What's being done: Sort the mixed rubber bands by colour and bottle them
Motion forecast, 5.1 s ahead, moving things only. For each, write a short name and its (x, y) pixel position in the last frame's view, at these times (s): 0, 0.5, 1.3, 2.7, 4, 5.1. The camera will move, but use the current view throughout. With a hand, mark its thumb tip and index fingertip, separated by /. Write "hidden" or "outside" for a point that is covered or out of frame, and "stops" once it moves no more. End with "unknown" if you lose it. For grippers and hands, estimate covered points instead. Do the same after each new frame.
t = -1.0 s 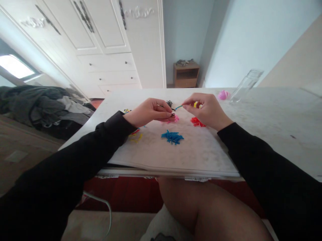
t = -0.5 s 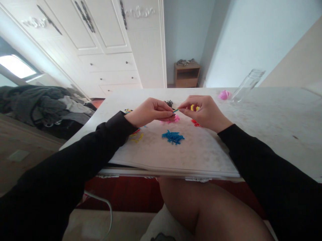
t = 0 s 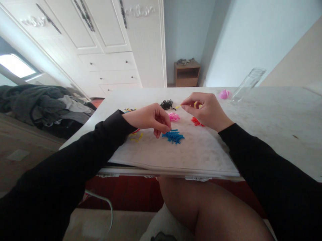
yellow rubber band: (178, 107) (196, 94) hidden hidden hidden hidden
black rubber band: hidden hidden (171, 117) (174, 117) (160, 100) hidden
left hand: (172, 136)/(169, 133) (173, 135)/(172, 133) (175, 126)/(175, 115) (177, 122)/(175, 117) (160, 103)/(158, 103) (179, 114)/(175, 111)
right hand: (183, 106)/(181, 108) (200, 93)/(199, 94) (184, 105)/(184, 105) (177, 117)/(179, 118) (180, 112)/(181, 112) (174, 116)/(179, 117)

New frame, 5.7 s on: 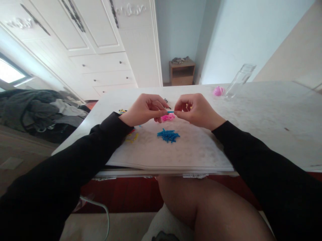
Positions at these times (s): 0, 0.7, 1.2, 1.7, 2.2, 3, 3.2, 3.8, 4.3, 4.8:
blue rubber band: (171, 112) (170, 130) hidden hidden hidden hidden hidden hidden hidden hidden
red rubber band: hidden hidden hidden hidden hidden hidden hidden (151, 109) (161, 108) (163, 109)
left hand: (172, 115)/(167, 110) (143, 117)/(141, 114) (139, 120)/(136, 120) (137, 119)/(134, 119) (136, 121)/(133, 122) (134, 123)/(133, 122) (133, 121)/(132, 121) (152, 111)/(149, 110) (162, 110)/(161, 108) (164, 110)/(164, 107)
right hand: (175, 113)/(177, 115) (173, 132)/(172, 132) (170, 129)/(174, 128) (171, 128)/(175, 129) (171, 128)/(175, 129) (170, 129)/(175, 130) (170, 129)/(176, 130) (171, 126)/(176, 127) (170, 122)/(177, 124) (168, 121)/(162, 116)

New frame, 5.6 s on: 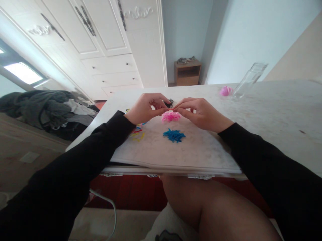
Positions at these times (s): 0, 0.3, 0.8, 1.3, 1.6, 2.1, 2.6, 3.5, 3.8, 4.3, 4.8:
red rubber band: (171, 110) (171, 111) (174, 112) (173, 113) (174, 113) (180, 105) (176, 106) (173, 113) stops
yellow rubber band: (173, 109) hidden hidden hidden hidden (186, 102) (182, 104) hidden hidden hidden hidden
left hand: (170, 110)/(169, 106) (170, 111)/(169, 107) (172, 113)/(171, 110) (173, 118)/(171, 113) (171, 115)/(170, 115) (168, 112)/(164, 113) (168, 111)/(164, 112) (171, 114)/(167, 115) (170, 116)/(169, 116) stops
right hand: (177, 111)/(174, 117) (177, 111)/(175, 116) (177, 114)/(178, 114) (177, 112)/(177, 115) (176, 113)/(178, 115) (188, 103)/(189, 105) (183, 103)/(185, 105) (177, 114)/(178, 116) (179, 115)/(179, 116) stops

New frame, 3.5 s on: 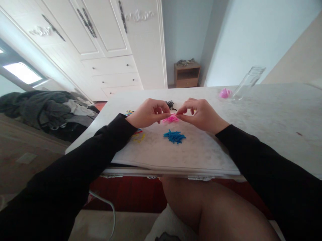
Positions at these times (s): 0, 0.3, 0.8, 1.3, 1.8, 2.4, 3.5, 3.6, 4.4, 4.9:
left hand: (171, 116)/(167, 117) (171, 118)/(169, 118) (171, 118)/(169, 119) (170, 119)/(169, 118) (171, 120)/(169, 119) (171, 119)/(168, 119) (172, 120)/(170, 120) stops

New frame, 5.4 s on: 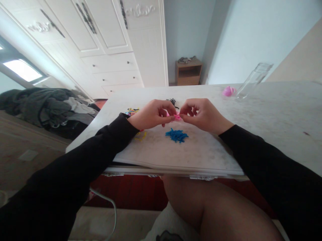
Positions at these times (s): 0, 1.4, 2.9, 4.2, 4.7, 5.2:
red rubber band: (177, 116) (183, 106) (176, 112) hidden hidden hidden
yellow rubber band: hidden (191, 101) (177, 112) (204, 106) hidden hidden
left hand: (176, 120)/(175, 118) (173, 116)/(170, 117) (176, 114)/(171, 112) (170, 109)/(166, 110) (158, 103)/(156, 105) (141, 113)/(142, 114)
right hand: (182, 116)/(181, 117) (195, 101)/(197, 102) (180, 112)/(181, 114) (202, 107)/(208, 108) (207, 106)/(211, 106) (208, 105)/(211, 102)

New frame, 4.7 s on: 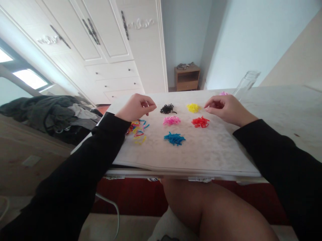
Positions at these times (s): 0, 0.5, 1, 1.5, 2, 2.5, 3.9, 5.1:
red rubber band: hidden hidden hidden hidden hidden hidden (174, 119) (205, 117)
left hand: (156, 109)/(154, 111) (141, 118)/(142, 119) (139, 122)/(140, 120) (144, 119)/(144, 115) (143, 120)/(145, 117) (143, 119)/(144, 117) (172, 121)/(170, 114) (170, 122)/(169, 114)
right hand: (203, 110)/(206, 111) (204, 110)/(206, 107) (203, 110)/(205, 109) (203, 111)/(206, 111) (203, 111)/(206, 112) (203, 112)/(206, 113) (175, 119)/(176, 123) (203, 117)/(208, 118)

